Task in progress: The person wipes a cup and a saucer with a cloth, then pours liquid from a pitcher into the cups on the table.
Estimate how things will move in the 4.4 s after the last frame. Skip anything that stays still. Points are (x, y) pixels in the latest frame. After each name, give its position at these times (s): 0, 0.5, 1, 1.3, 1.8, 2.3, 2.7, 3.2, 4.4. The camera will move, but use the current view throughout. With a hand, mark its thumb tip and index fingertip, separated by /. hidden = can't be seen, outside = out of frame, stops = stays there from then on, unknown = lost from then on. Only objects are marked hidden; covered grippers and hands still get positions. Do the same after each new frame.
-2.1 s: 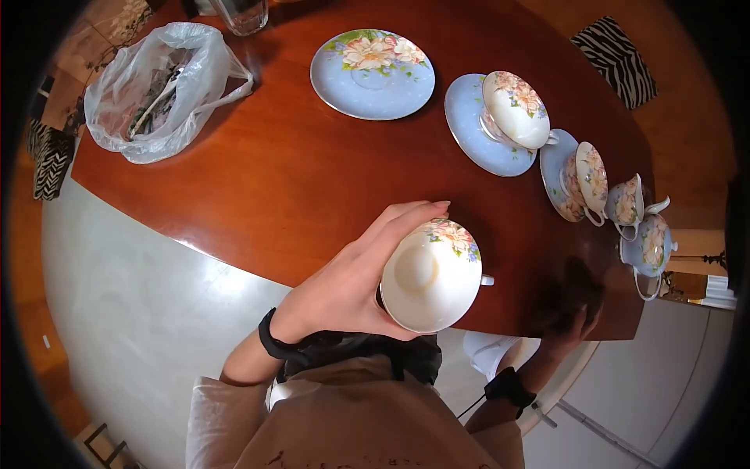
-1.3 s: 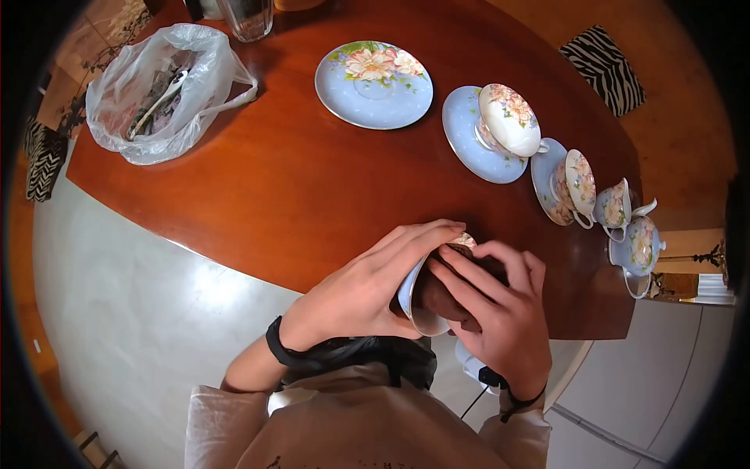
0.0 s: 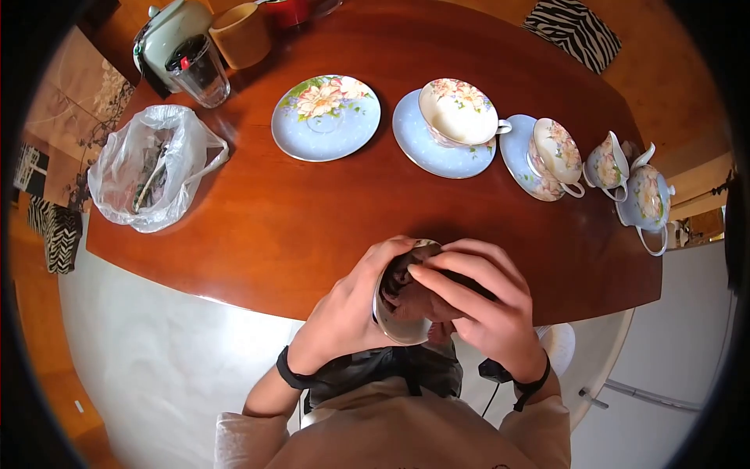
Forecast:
blue and white floral teacup: (407, 293) (407, 284) (414, 282) (412, 281) (407, 276) (406, 284) (407, 284) (417, 305) (413, 288)
dark brown cloth: (431, 293) (416, 290) (437, 304) (510, 261) (533, 262) (511, 273) (497, 275) (481, 259) (545, 267)
left hand: (427, 329)/(405, 237) (424, 320)/(400, 233) (429, 324)/(407, 235) (425, 323)/(400, 229) (425, 328)/(377, 226) (423, 322)/(388, 234) (422, 320)/(396, 238) (408, 313)/(431, 281) (427, 329)/(394, 245)
right hand: (444, 302)/(421, 272) (428, 310)/(416, 291) (441, 325)/(423, 301) (547, 279)/(538, 252) (579, 283)/(587, 272) (545, 339)/(533, 276) (505, 317)/(516, 277) (444, 302)/(468, 288) (584, 296)/(586, 279)

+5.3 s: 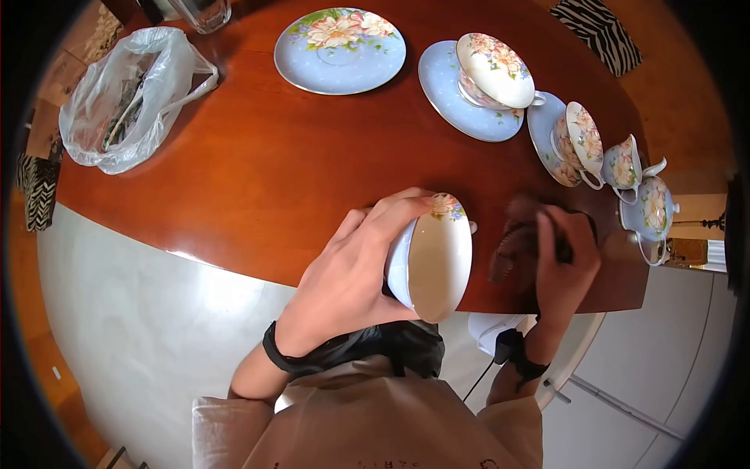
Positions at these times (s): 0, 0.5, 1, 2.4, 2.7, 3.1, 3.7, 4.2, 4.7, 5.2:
blue and white floral teacup: (430, 257) (432, 259) (429, 262) (436, 264) (435, 264) (434, 270) (438, 264) (433, 262) (434, 242) (434, 243)
dark brown cloth: (530, 242) (539, 250) (543, 253) (535, 260) (552, 253) (540, 265) (529, 269) (547, 270) (554, 276) (553, 277)
left hand: (433, 300)/(425, 201) (431, 299)/(432, 205) (430, 298)/(434, 205) (429, 298)/(439, 217) (427, 295)/(440, 219) (423, 291)/(448, 228) (434, 300)/(437, 215) (430, 299)/(434, 216) (419, 273)/(418, 189) (425, 282)/(421, 192)
right hand: (542, 219)/(550, 206) (564, 235)/(565, 231) (466, 262)/(471, 246) (577, 254)/(585, 231) (492, 257)/(489, 232) (433, 328)/(430, 294) (570, 275)/(573, 257) (433, 340)/(433, 309) (394, 386)/(422, 298) (386, 344)/(411, 265)

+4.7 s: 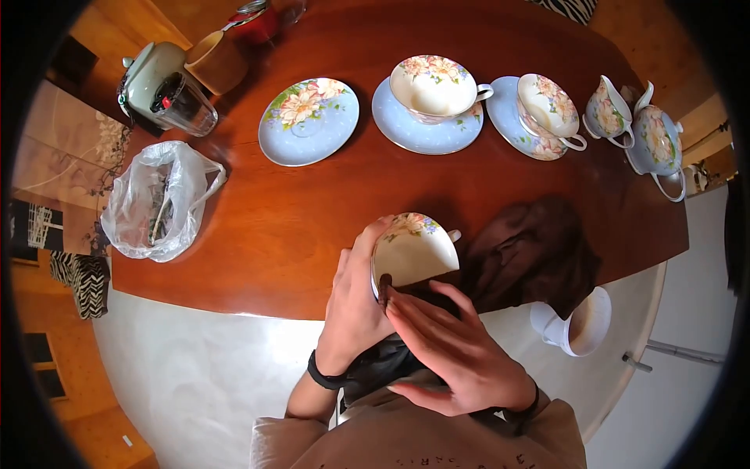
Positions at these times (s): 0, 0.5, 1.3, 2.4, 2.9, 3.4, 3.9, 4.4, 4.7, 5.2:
blue and white floral teacup: (414, 258) (414, 259) (410, 285) (372, 303) (378, 297) (399, 272) (400, 275) stops
dark brown cloth: (525, 258) (530, 259) (517, 258) (524, 261) (537, 264) (512, 258) (547, 255) (537, 250) (520, 256) (539, 254)
left hand: (413, 287)/(382, 221) (422, 293)/(385, 222) (429, 339)/(367, 221) (325, 316)/(382, 265) (351, 340)/(378, 251) (419, 331)/(359, 222) (421, 328)/(380, 226) (429, 329)/(387, 228) stops
right hand: (398, 384)/(391, 306) (389, 350)/(382, 283) (555, 241)/(547, 217) (399, 328)/(377, 292) (427, 364)/(409, 338) (555, 202)/(526, 191) (436, 283)/(415, 250) (500, 256)/(483, 245) (507, 235)/(495, 205) (447, 309)/(417, 278)

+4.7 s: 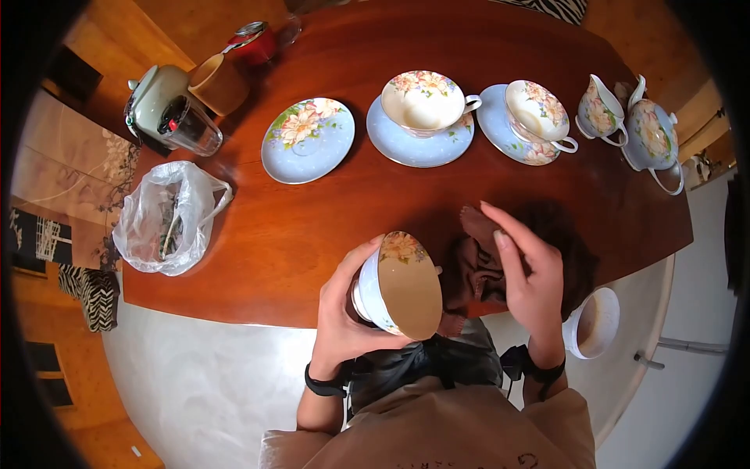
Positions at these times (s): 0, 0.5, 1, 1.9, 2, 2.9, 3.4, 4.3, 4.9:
blue and white floral teacup: (400, 286) (397, 285) (402, 286) (402, 285) (403, 285) (405, 289) (409, 285) (405, 284) (351, 275)
dark brown cloth: (510, 260) (529, 258) (527, 259) (535, 253) (536, 252) (529, 256) (539, 258) (537, 255) (489, 263)
left hand: (423, 335)/(382, 240) (421, 333)/(380, 239) (421, 337)/(379, 240) (423, 333)/(379, 239) (423, 333)/(381, 240) (421, 337)/(386, 247) (424, 335)/(386, 239) (420, 339)/(381, 238) (265, 277)/(337, 240)
right hand: (496, 241)/(483, 212) (442, 315)/(411, 285) (495, 267)/(479, 255) (473, 281)/(464, 267) (469, 282)/(465, 264) (440, 332)/(436, 321) (446, 272)/(445, 256) (416, 269)/(420, 255) (462, 229)/(457, 209)

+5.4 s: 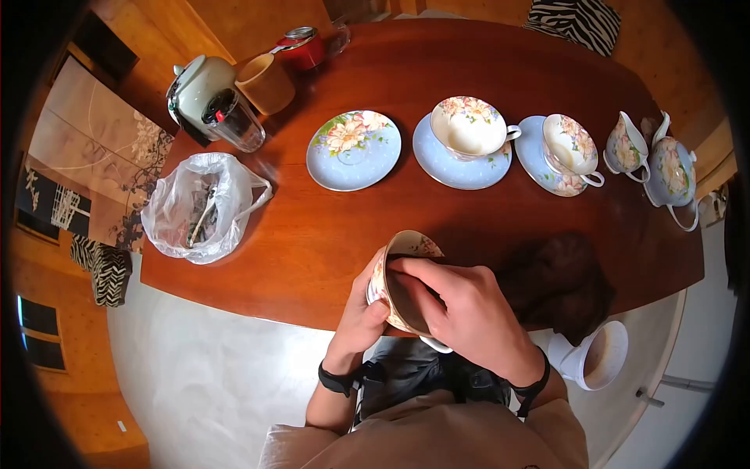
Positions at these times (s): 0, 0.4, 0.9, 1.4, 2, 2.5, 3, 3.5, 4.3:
blue and white floral teacup: (403, 285) (402, 285) (403, 274) (404, 295) (414, 300) (416, 301) (420, 295) (414, 287) (413, 286)
dark brown cloth: (548, 284) (549, 281) (556, 287) (538, 286) (546, 283) (549, 279) (545, 279) (528, 283) (551, 283)
left hand: (379, 307)/(404, 248) (370, 312)/(394, 247) (430, 330)/(394, 230) (425, 347)/(387, 245) (435, 336)/(394, 264) (440, 330)/(411, 263) (443, 324)/(411, 262) (442, 329)/(375, 247) (446, 334)/(356, 244)
right hand: (412, 289)/(401, 263) (433, 324)/(411, 318) (417, 291)/(410, 260) (456, 353)/(436, 333) (461, 315)/(443, 292) (451, 295)/(445, 275) (464, 336)/(440, 325) (537, 273)/(522, 259) (527, 337)/(526, 313)

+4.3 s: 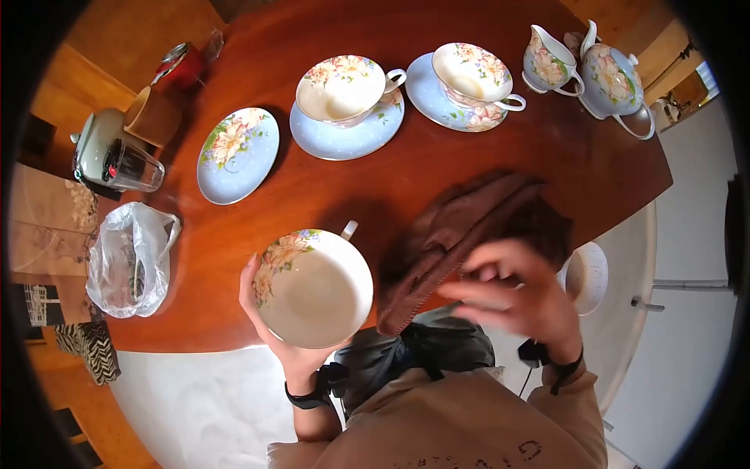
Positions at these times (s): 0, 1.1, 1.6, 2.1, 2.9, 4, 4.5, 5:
blue and white floral teacup: (313, 288) (349, 290) (336, 295) (342, 293) stops
dark brown cloth: (480, 240) (461, 251) (440, 246) (456, 254) (484, 241) (477, 247) (485, 242) (484, 243)
left hand: (366, 330)/(245, 260) (379, 309)/(348, 276) (380, 342)/(274, 263) (378, 333)/(292, 248) (375, 339)/(311, 240) (376, 321)/(304, 248) (374, 318)/(308, 257) (376, 318)/(319, 256)
right hand: (469, 308)/(453, 286) (365, 328)/(349, 319) (442, 233)/(441, 182) (349, 320)/(325, 307) (392, 281)/(365, 267) (422, 248)/(414, 238) (386, 258)/(390, 246) (396, 249)/(399, 241)

